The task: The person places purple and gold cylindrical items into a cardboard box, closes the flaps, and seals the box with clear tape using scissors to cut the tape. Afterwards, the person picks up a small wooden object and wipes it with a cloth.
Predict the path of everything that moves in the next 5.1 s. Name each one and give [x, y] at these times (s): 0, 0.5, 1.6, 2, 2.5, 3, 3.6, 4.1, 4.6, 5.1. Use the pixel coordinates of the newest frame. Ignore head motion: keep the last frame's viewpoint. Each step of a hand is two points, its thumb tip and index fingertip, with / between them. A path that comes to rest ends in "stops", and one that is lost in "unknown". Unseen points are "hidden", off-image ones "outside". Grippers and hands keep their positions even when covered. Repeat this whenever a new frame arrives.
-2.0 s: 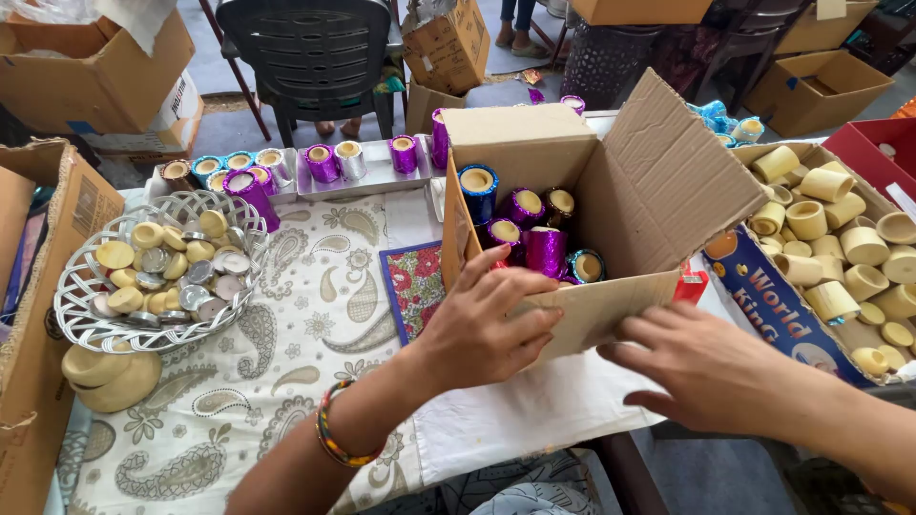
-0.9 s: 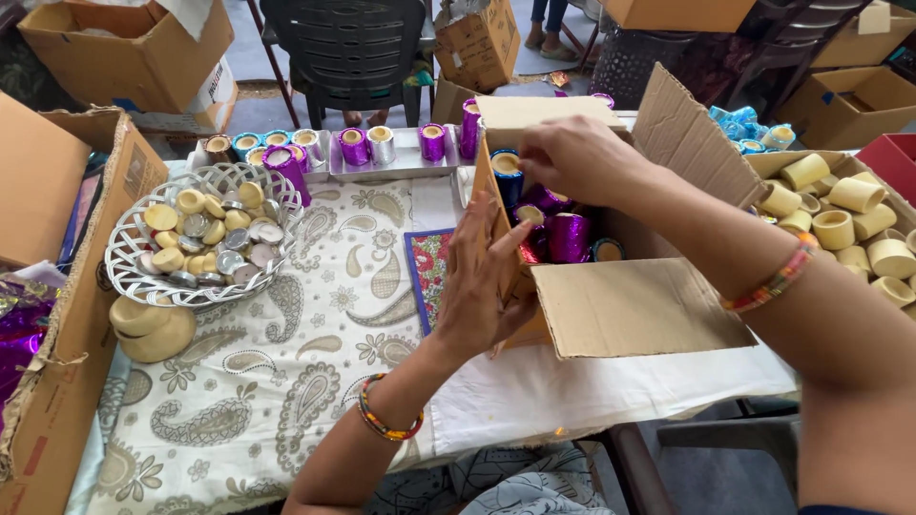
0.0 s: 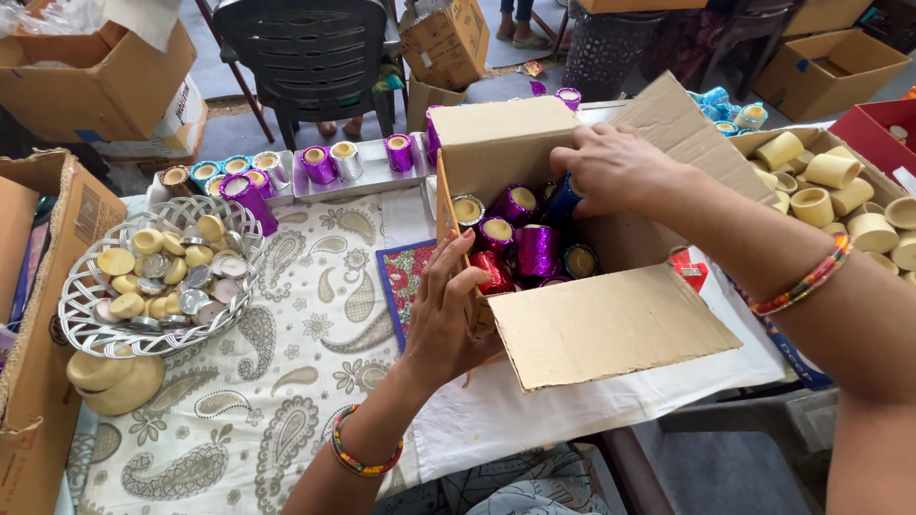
small brown cardboard box: [555, 250] [553, 253] [555, 252] [552, 247] [550, 244] [552, 244] [550, 247] [555, 261] [545, 240] [549, 228]
left hand: [524, 326]/[483, 272] [515, 375]/[539, 329] [528, 336]/[534, 329] [525, 320]/[529, 292] [523, 316]/[531, 294] [522, 315]/[530, 291] [521, 313]/[531, 286] [562, 329]/[576, 279] [524, 324]/[483, 200] [515, 307]/[478, 246]
right hand: [580, 215]/[561, 171] [428, 208]/[461, 202] [460, 185]/[454, 232] [456, 188]/[446, 212] [450, 192]/[470, 222] [451, 197]/[490, 205] [454, 196]/[502, 190] [422, 173]/[391, 129] [602, 170]/[611, 111] [627, 203]/[613, 155]

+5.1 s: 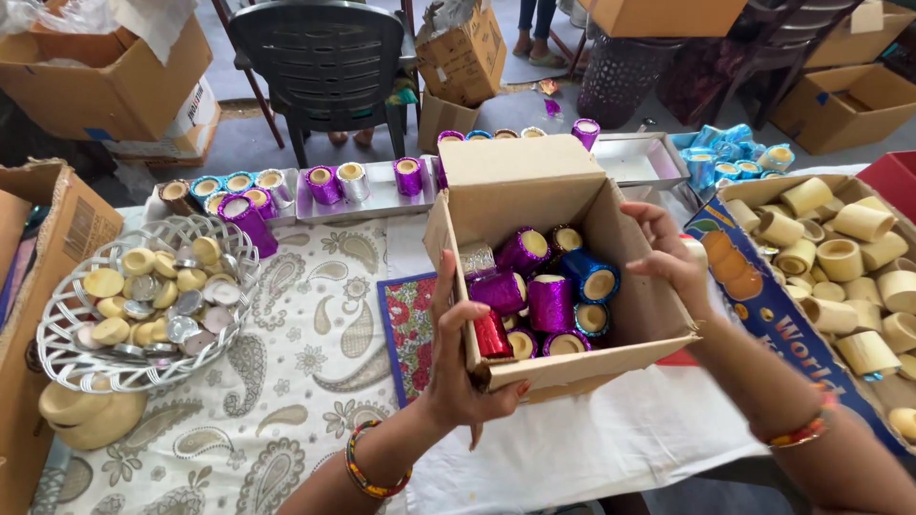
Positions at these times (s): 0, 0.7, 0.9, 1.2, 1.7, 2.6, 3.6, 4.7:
left hand: [521, 371]/[483, 308] [539, 387]/[489, 319] stops
right hand: [646, 257]/[632, 202] [496, 254]/[502, 244] [488, 271]/[502, 253] [483, 287]/[499, 273] [485, 279]/[486, 254] [476, 280]/[471, 250] [525, 312]/[513, 287] [591, 315]/[572, 275]

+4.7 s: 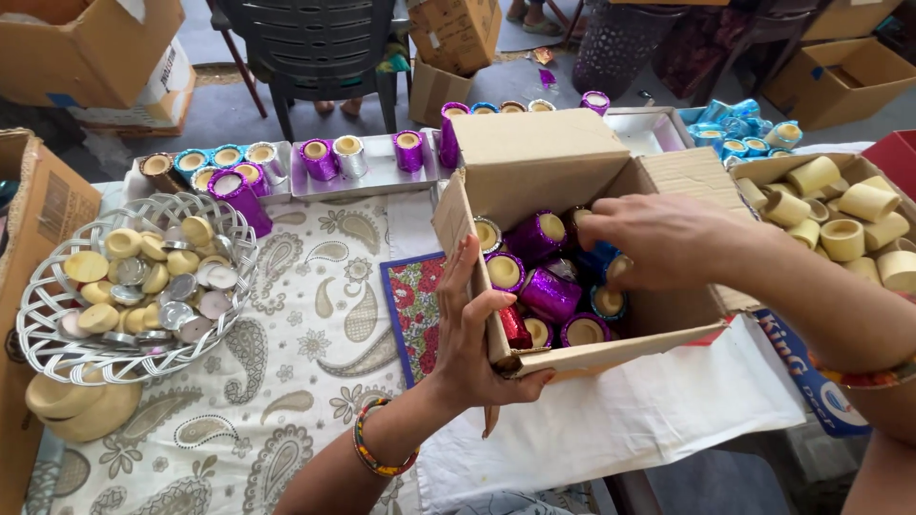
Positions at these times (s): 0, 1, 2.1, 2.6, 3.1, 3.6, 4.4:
small brown cardboard box: [572, 265] [577, 265] [576, 279] [571, 260] [579, 248] [589, 269] [589, 274]
blue foil-wrapped cylinder: [603, 260] [615, 243] [616, 234] [616, 234] [616, 234] [616, 234] hidden
purple foil-wrapped cylinder: [319, 160] [319, 160] [319, 160] [319, 160] [332, 155] [393, 48] [526, 211]
left hand: [555, 363]/[507, 295] [555, 358]/[509, 293] [473, 368]/[443, 271] [324, 173]/[297, 136] [335, 160]/[315, 123] [403, 63]/outside [502, 215]/[502, 135]
right hand: [606, 289]/[586, 248] [625, 270]/[592, 218] [508, 361]/[466, 303] [499, 352]/[485, 308] [498, 350]/[491, 304] [535, 286]/[525, 200] [523, 227]/[520, 173]

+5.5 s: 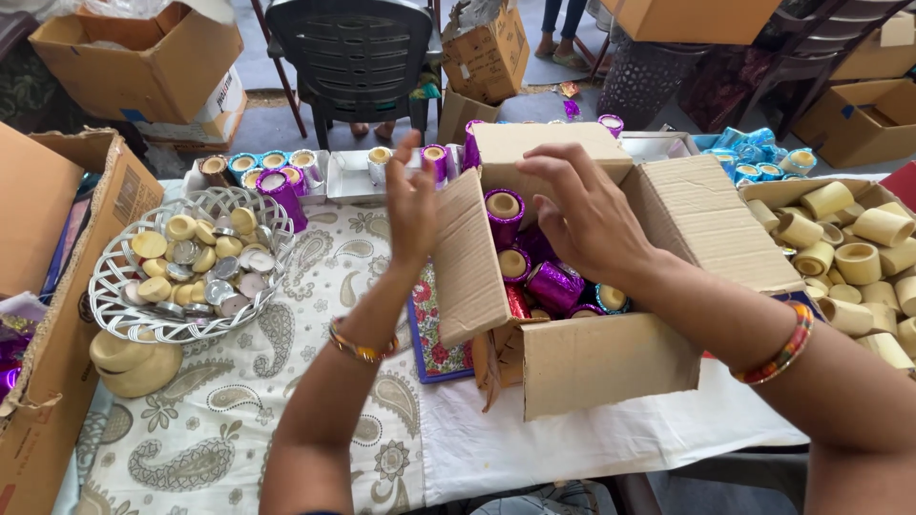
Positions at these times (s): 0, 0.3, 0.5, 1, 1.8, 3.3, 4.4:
silver foil-wrapped cylinder: [379, 164] [379, 164] [382, 162] [387, 160] [535, 262] [530, 300] [530, 300]
left hand: [430, 166]/[416, 136] [395, 177]/[375, 145] [402, 180]/[380, 156] [401, 168]/[379, 152] [547, 225]/[519, 150] [290, 169]/[272, 145] [300, 133]/[295, 138]
right hand: [541, 209]/[524, 167] [540, 221]/[525, 194] [538, 223]/[536, 187] [536, 225]/[536, 189] [529, 274]/[534, 205] [551, 261]/[557, 229] [572, 236]/[576, 219]

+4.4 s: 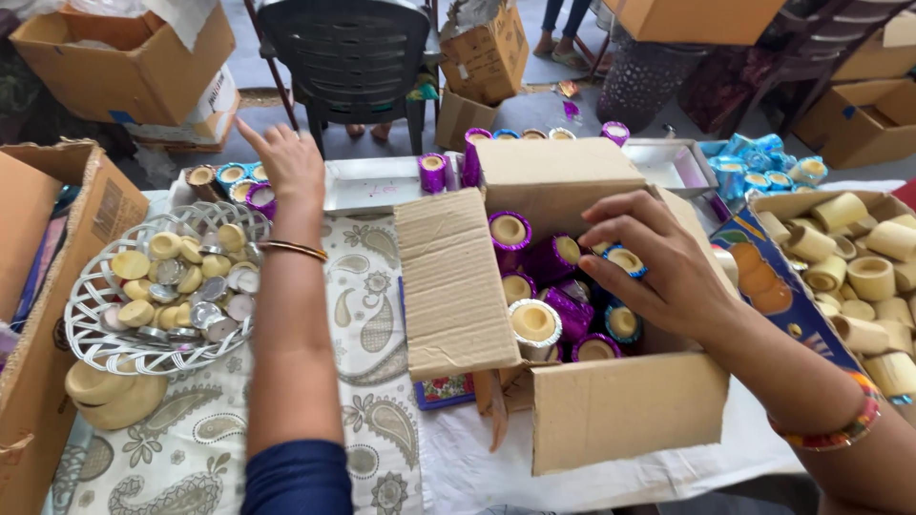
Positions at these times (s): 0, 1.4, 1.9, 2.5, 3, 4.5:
blue foil-wrapped cylinder: [621, 263] [612, 273] [593, 276] [593, 275] [588, 273] [599, 287]
silver foil-wrapped cylinder: hidden [563, 249] [567, 252] [569, 254] [560, 252] [544, 262]
left hand: [298, 144]/[293, 148] [552, 273]/[547, 226] [557, 268]/[545, 230] [548, 244]/[554, 236] [552, 259]/[569, 213] [297, 193]/[274, 168]
right hand: [586, 266]/[590, 248] [642, 278]/[598, 250] [613, 295]/[577, 248] [614, 300]/[582, 243] [596, 304]/[572, 234] [584, 263]/[582, 223]

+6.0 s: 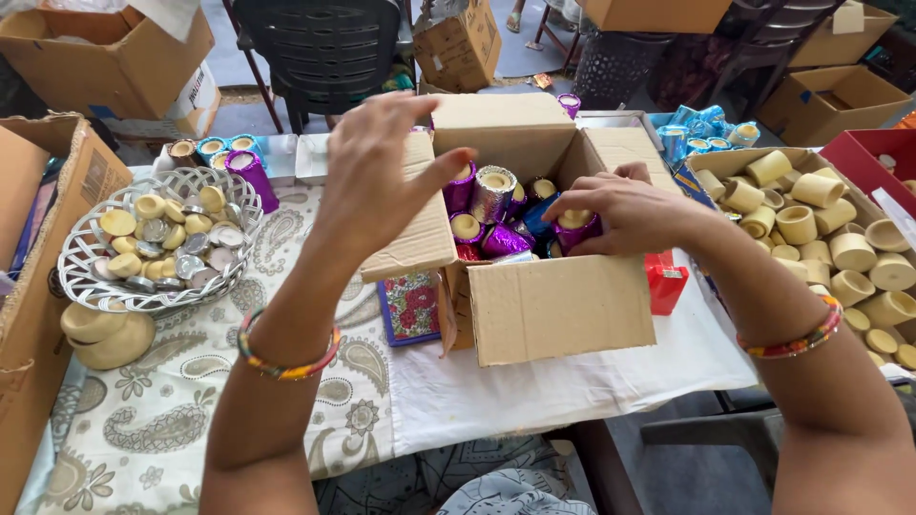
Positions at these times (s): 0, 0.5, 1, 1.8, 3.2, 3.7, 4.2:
purple foil-wrapped cylinder: [575, 227] [577, 239] [574, 254] hidden hidden hidden hidden
left hand: [476, 169]/[438, 105] [414, 207]/[350, 155] [425, 256]/[378, 138] [458, 371]/[502, 248] [481, 229]/[459, 146] [489, 214]/[489, 181] [467, 205]/[486, 181]
right hand: [570, 257]/[547, 218] [587, 243]/[565, 240] [772, 218]/[739, 184] [614, 334]/[581, 241] [608, 162]/[580, 168] [566, 197]/[562, 142] [575, 164]/[570, 144]

